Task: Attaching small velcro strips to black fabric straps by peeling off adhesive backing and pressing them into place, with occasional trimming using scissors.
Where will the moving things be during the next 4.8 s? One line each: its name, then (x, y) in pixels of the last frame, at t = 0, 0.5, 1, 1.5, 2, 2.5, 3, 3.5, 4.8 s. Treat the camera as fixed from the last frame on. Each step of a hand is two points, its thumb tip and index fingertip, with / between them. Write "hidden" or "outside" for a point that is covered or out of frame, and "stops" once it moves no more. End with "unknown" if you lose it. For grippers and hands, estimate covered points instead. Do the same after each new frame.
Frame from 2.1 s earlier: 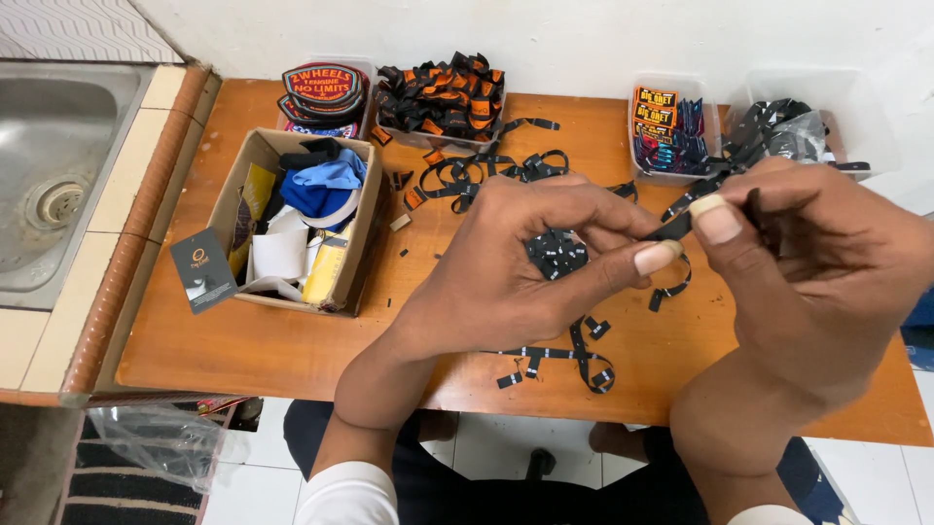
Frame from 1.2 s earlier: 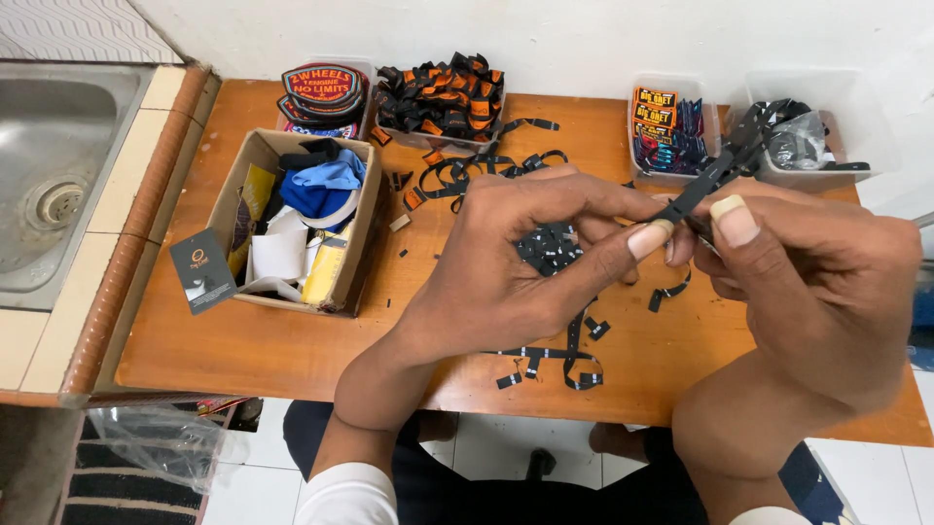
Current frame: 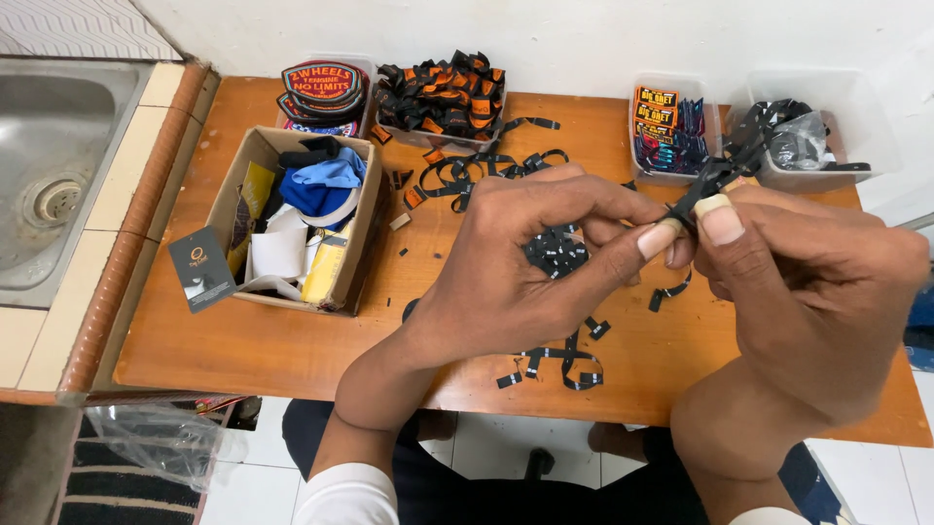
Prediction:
black size-label ribbon: (690, 201) (682, 204) (682, 206) (675, 214) (679, 213) (670, 225) (677, 220) (682, 210) (678, 209)
black thread snips: (689, 226) (686, 227) (688, 226) (684, 228) (746, 231) (752, 243) (764, 225) (771, 224) (706, 213)
left hand: (664, 235)/(662, 239) (662, 235)/(655, 239) (663, 232)/(658, 232) (664, 239)/(658, 244) (664, 242)/(658, 237) (665, 247)/(677, 225) (665, 250)/(669, 233) (660, 239)/(657, 234) (660, 236)/(662, 226)
right hand: (719, 200)/(711, 282) (715, 200)/(689, 259) (718, 196)/(708, 277) (708, 204)/(697, 266) (775, 198)/(715, 189) (686, 212)/(710, 227) (704, 199)/(723, 228) (800, 212)/(748, 144) (725, 210)/(713, 184)

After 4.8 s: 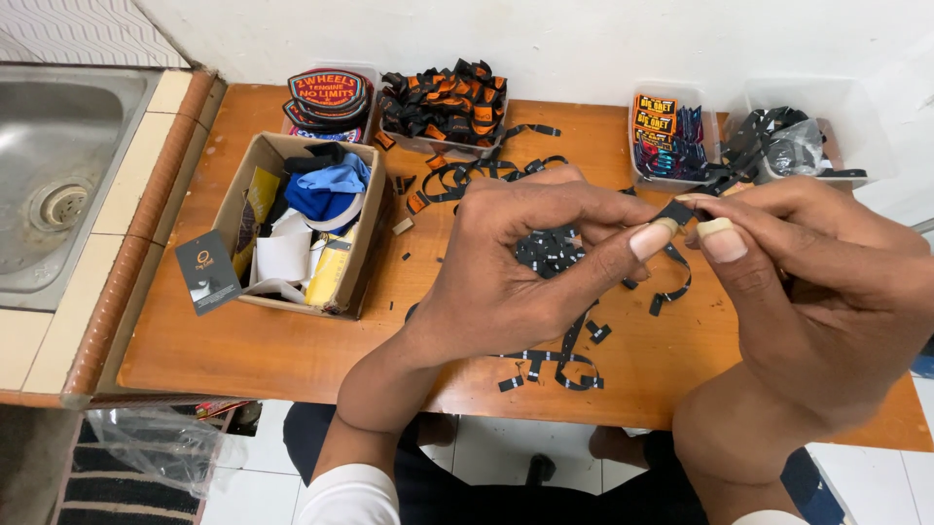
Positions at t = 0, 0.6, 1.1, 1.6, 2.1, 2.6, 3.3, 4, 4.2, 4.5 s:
black size-label ribbon: (674, 213) (682, 214) (692, 221) (692, 224) (738, 214) (715, 227) (709, 232) (719, 256) (761, 267) (727, 277)
black thread snips: (702, 217) (762, 237) (801, 207) (796, 214) (892, 203) (912, 217) (907, 233) (904, 247) (915, 249) (884, 251)
left hand: (658, 239)/(660, 230) (661, 244)/(671, 223) (661, 259)/(665, 246) (656, 253)/(658, 241) (671, 428)/(693, 325) (633, 397)/(686, 322) (525, 248)/(535, 232) outside (735, 308)/(716, 275) (702, 315)/(722, 273)
right hand: (720, 215)/(709, 190) (711, 223)/(728, 189) (747, 192)/(762, 207) (750, 198)/(754, 199) (824, 182)/(821, 198) (844, 188)/(836, 205) (833, 187)/(827, 228) (825, 208)/(796, 219) (827, 233)/(817, 230) (804, 239)/(802, 233)

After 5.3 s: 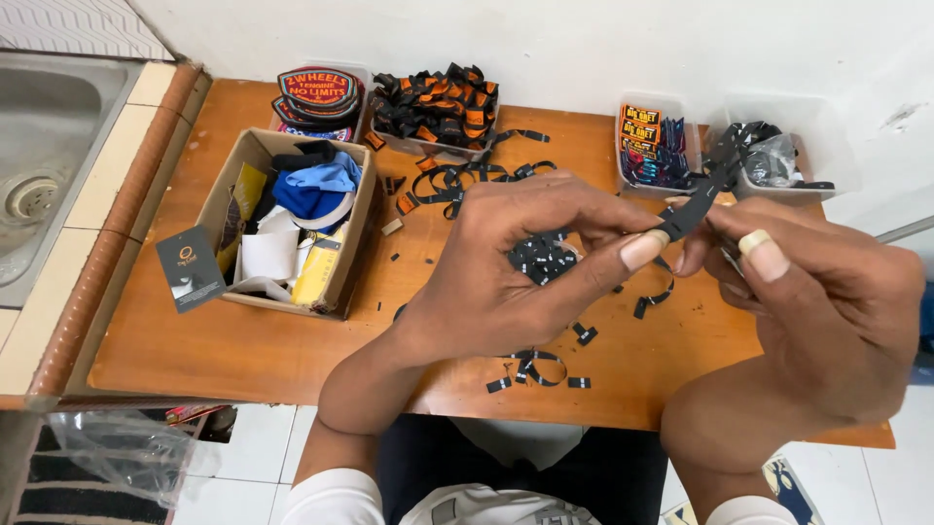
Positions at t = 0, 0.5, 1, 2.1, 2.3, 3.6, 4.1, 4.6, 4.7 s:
black size-label ribbon: (686, 214) (694, 218) (696, 213) (679, 208) (677, 209) (671, 233) (692, 230) (681, 214) (678, 217)
black thread snips: (730, 258) (704, 251) (694, 243) (676, 232) (674, 232) (772, 237) (787, 206) (693, 250) (687, 251)
left hand: (650, 245)/(655, 235) (659, 246)/(659, 241) (661, 240)/(662, 238) (649, 235)/(646, 236) (646, 235)/(648, 242) (655, 257)/(668, 192) (654, 264)/(658, 256) (649, 247)/(651, 246) (651, 249)/(650, 248)
right hand: (764, 252)/(713, 205) (734, 250)/(709, 250) (722, 236)/(709, 263) (700, 220)/(704, 289) (693, 222)/(677, 262) (711, 211)/(714, 237) (780, 206)/(741, 198) (723, 237)/(705, 277) (716, 235)/(728, 303)

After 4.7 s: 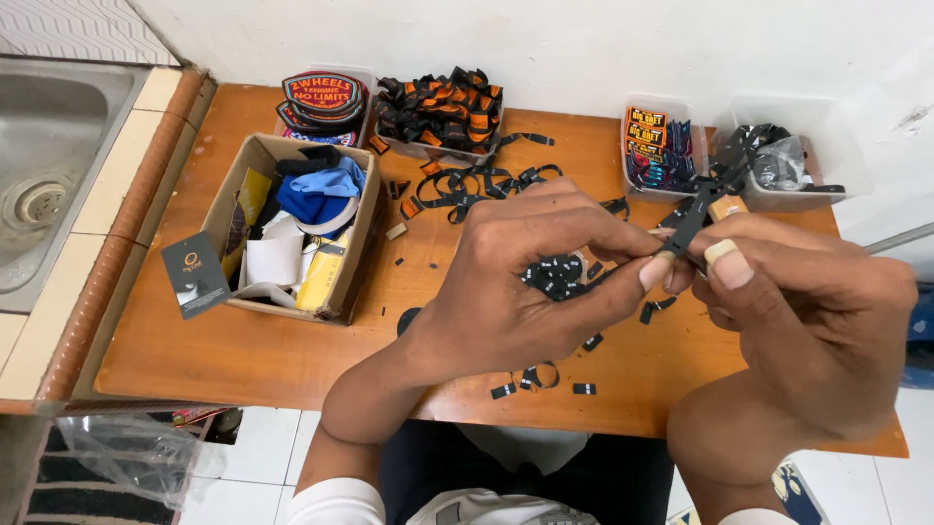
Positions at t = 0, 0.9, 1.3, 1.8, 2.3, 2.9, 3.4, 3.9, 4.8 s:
black size-label ribbon: (687, 230) (685, 244) (681, 250) (675, 257) (671, 257) (668, 262) (684, 255) stops
black thread snips: (696, 262) (686, 266) (682, 267) (682, 268) (724, 265) (751, 274) (788, 237) (802, 237) (727, 248)
left hand: (659, 262)/(659, 262) (666, 274)/(659, 274) (664, 275)/(654, 280) (664, 279)/(658, 281) (663, 275)/(662, 268) (663, 286)/(671, 260) (669, 285)/(661, 281) (664, 281)/(662, 279) (664, 277)/(664, 279)
right hand: (726, 246)/(738, 316) (718, 248)/(738, 326) (715, 249)/(740, 331) (710, 249)/(720, 322) (754, 246)/(710, 239) (690, 246)/(707, 258) (738, 220)/(736, 237) (762, 223)/(743, 227) (750, 240)/(729, 222)

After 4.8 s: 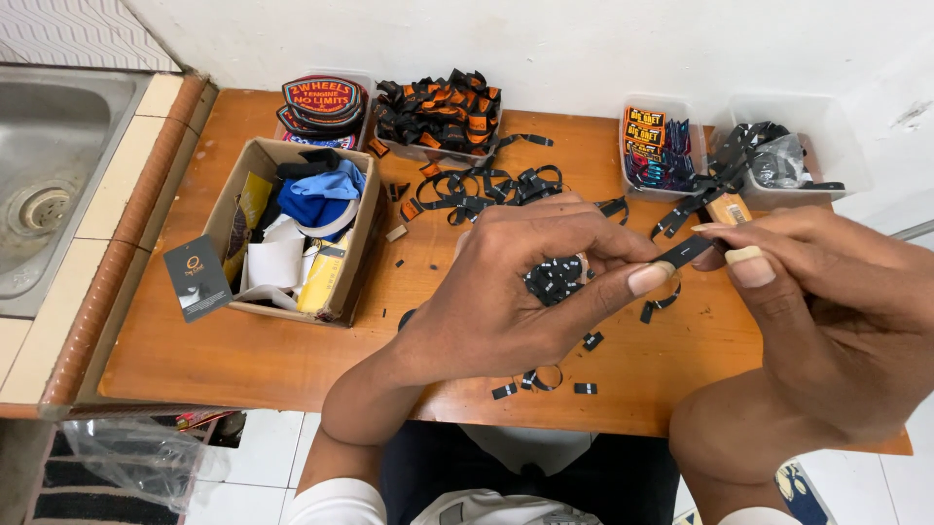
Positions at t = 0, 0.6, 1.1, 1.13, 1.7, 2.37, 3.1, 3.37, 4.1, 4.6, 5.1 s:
black size-label ribbon: (684, 251) (685, 251) (687, 256) (687, 256) (685, 247) (683, 246) (683, 244) (677, 262) (694, 234) stops
black thread snips: (724, 246) (739, 242) (797, 243) (821, 244) (757, 234) (721, 238) (762, 231) (752, 270) (763, 269) (692, 262) (689, 260)
left hand: (659, 275)/(659, 278) (660, 277)/(659, 277) (663, 282)/(661, 280) (663, 282)/(658, 280) (659, 278)/(660, 272) (656, 276)/(660, 267) (654, 275)/(659, 266) (661, 281)/(664, 272) (654, 271)/(659, 263) stops
right hand: (747, 237)/(725, 220) (773, 241)/(736, 226) (751, 226)/(757, 232) (767, 220)/(773, 227) (780, 234)/(754, 174) (743, 233)/(728, 206) (780, 230)/(747, 193) (705, 248)/(714, 250) (804, 240)/(723, 212) (721, 245)/(730, 317) (717, 238)/(723, 310)

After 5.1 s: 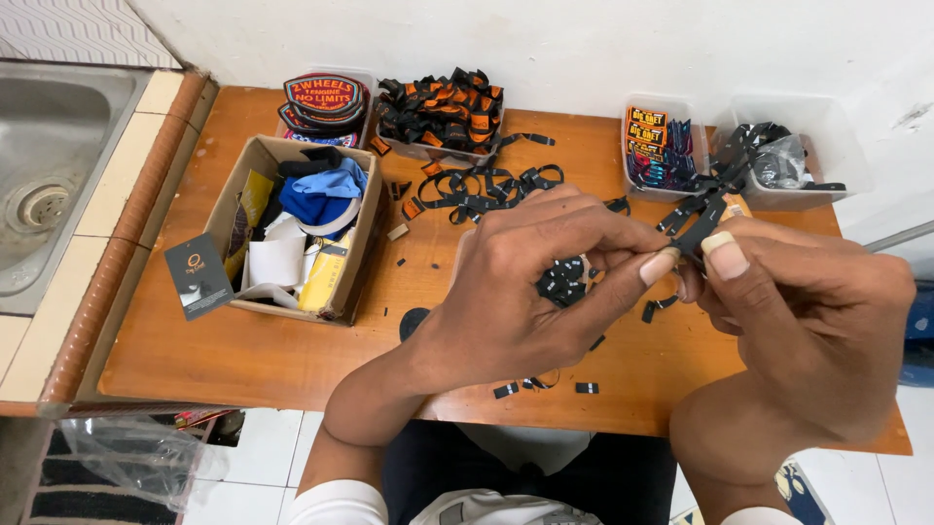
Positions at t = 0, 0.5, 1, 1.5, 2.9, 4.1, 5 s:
black size-label ribbon: (696, 233) (696, 235) (680, 244) (672, 241) (699, 231) (710, 244) (710, 238)
black thread snips: (693, 261) (690, 259) (686, 257) (750, 245) (704, 267) (850, 237) (756, 222)
left hand: (663, 259)/(661, 260) (662, 261)/(664, 262) (660, 261)/(664, 265) (662, 267)/(665, 239) (657, 259)/(658, 257) (670, 276)/(670, 270) (666, 278)/(667, 267)
right hand: (722, 238)/(727, 311) (719, 237)/(737, 322) (711, 235)/(711, 307) (770, 239)/(725, 221) (736, 249)/(710, 284) (791, 210)/(795, 227) (780, 218)/(758, 177)

